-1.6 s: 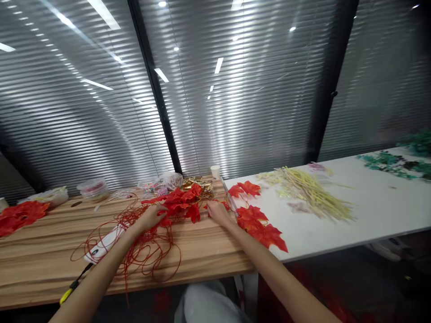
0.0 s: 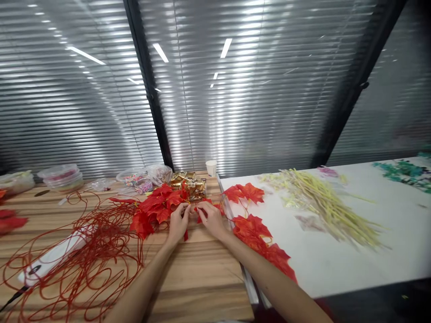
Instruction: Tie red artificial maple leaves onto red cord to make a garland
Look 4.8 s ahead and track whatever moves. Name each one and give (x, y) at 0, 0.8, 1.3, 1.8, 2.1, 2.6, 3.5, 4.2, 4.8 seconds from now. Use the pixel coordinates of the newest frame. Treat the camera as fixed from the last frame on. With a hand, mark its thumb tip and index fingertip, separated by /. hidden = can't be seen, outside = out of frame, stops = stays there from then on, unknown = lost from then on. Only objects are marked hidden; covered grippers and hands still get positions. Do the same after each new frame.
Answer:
red maple leaf garland: (210, 213) (208, 213) (208, 214) (216, 216) stops
red maple leaf sprig: hidden (161, 196) (161, 195) (199, 216) (210, 225) (200, 211) (201, 217) stops
left hand: (191, 208)/(193, 208) (162, 210)/(155, 199) (154, 197)/(158, 194) (193, 208)/(189, 213) (202, 219)/(201, 216) (198, 210)/(202, 211) (199, 211)/(201, 208) stops
right hand: (200, 210)/(195, 209) (197, 213)/(193, 213) (197, 213)/(192, 211) (203, 211)/(198, 210) (205, 208)/(202, 212) (205, 209)/(205, 210) (204, 211)/(199, 209) stops

